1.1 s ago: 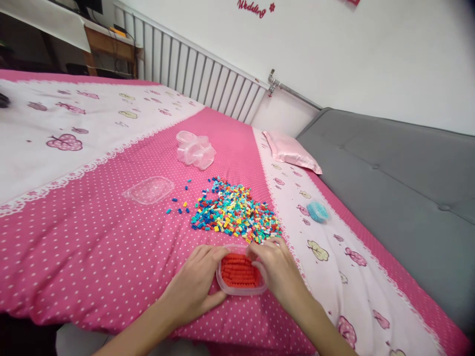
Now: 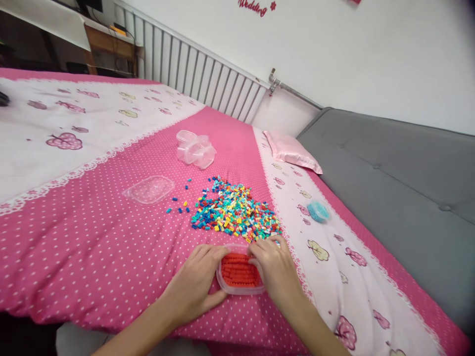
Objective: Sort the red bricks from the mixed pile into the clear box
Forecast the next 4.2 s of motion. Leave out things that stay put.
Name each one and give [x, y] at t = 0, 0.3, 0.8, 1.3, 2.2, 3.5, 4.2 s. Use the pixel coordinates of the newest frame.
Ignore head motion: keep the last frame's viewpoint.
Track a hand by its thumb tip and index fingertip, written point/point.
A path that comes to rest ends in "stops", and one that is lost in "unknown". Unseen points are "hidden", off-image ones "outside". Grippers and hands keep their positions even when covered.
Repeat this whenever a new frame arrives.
right hand: [254, 254]/[251, 260] [253, 254]/[250, 261] [248, 257]/[238, 262] [242, 259]/[233, 263] [253, 256]/[235, 261] [266, 257]/[245, 262] [267, 258]/[245, 261]

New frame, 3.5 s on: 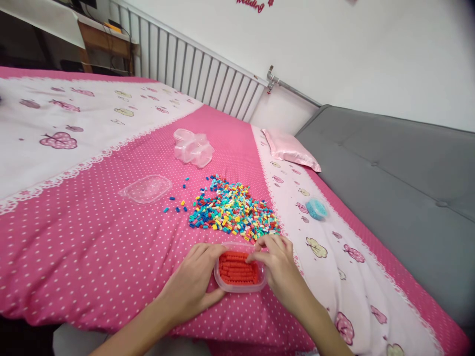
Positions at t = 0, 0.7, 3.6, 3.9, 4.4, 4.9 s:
right hand: [264, 256]/[243, 261] [265, 256]/[243, 260] [279, 227]/[274, 215] [280, 225]/[276, 220] [278, 224]/[274, 224] [276, 221]/[272, 225]

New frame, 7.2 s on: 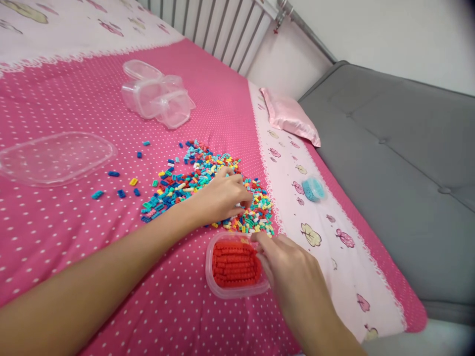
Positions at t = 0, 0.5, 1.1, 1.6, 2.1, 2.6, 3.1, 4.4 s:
left hand: [244, 211]/[244, 210] [245, 209]/[245, 211] [247, 209]/[245, 210] [247, 208]/[246, 209] [248, 208]/[247, 210] [246, 209]/[245, 210] [256, 220]/[256, 222] [234, 199]/[231, 197]
right hand: [266, 254]/[254, 253] [266, 246]/[253, 246] [264, 248]/[251, 246] [266, 248]/[248, 244] [267, 245]/[250, 243] [264, 246]/[248, 244] [268, 220]/[264, 212] [267, 211]/[263, 207]

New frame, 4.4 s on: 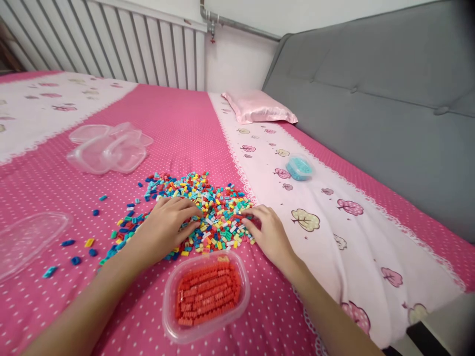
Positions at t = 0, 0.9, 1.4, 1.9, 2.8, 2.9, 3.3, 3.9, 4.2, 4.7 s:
small red brick: hidden [241, 220] [240, 224] [193, 283] [201, 298] [201, 298] [199, 297] stops
left hand: [201, 222]/[201, 220] [198, 220]/[199, 220] [208, 226]/[210, 227] [187, 267]/[184, 275] [184, 282]/[180, 286] stops
right hand: [244, 218]/[240, 215] [245, 227]/[236, 216] [242, 226]/[239, 222] [209, 272]/[189, 288] [210, 285]/[205, 303] [212, 284]/[204, 302] [214, 288]/[205, 302] [215, 285]/[196, 291] [212, 287]/[198, 295] [211, 289]/[199, 300]

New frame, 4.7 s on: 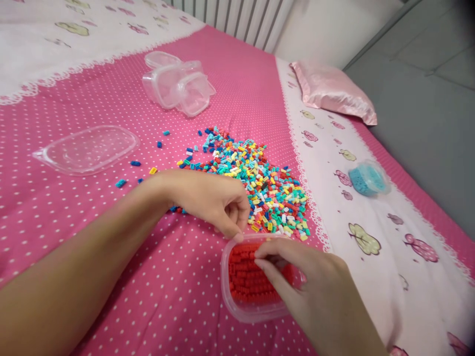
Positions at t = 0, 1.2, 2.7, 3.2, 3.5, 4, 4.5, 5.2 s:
small red brick: [255, 258] [246, 261] [254, 270] [255, 265] [254, 271] hidden hidden hidden
left hand: [242, 241]/[236, 242] [241, 242]/[237, 243] [241, 239]/[236, 241] [240, 239]/[235, 241] [239, 238]/[235, 240] [241, 240]/[235, 241] [249, 253]/[237, 245] [253, 258]/[237, 247]
right hand: [268, 259]/[255, 263] [261, 262]/[246, 271] [272, 263]/[256, 276] [270, 263]/[256, 272] [270, 265]/[257, 278] [311, 241]/[299, 242] [312, 255]/[295, 253] [281, 278]/[264, 272]

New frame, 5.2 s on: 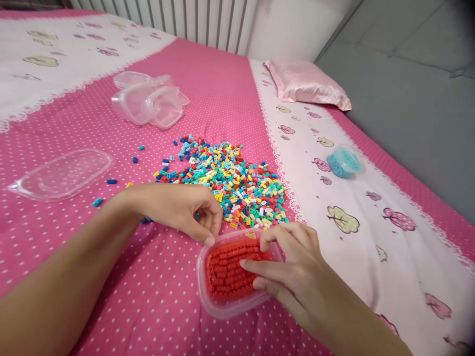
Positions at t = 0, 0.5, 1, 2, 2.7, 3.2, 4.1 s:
left hand: [221, 255]/[210, 247] [221, 254]/[210, 247] [219, 256]/[210, 246] [216, 250]/[210, 247] [213, 244]/[208, 242] [210, 239]/[210, 238] [209, 243]/[208, 238]
right hand: [252, 269]/[237, 267] [253, 264]/[239, 266] [251, 264]/[239, 264] [252, 263]/[239, 265] [286, 213]/[274, 207] [278, 198]/[271, 186] [269, 186]/[260, 188]

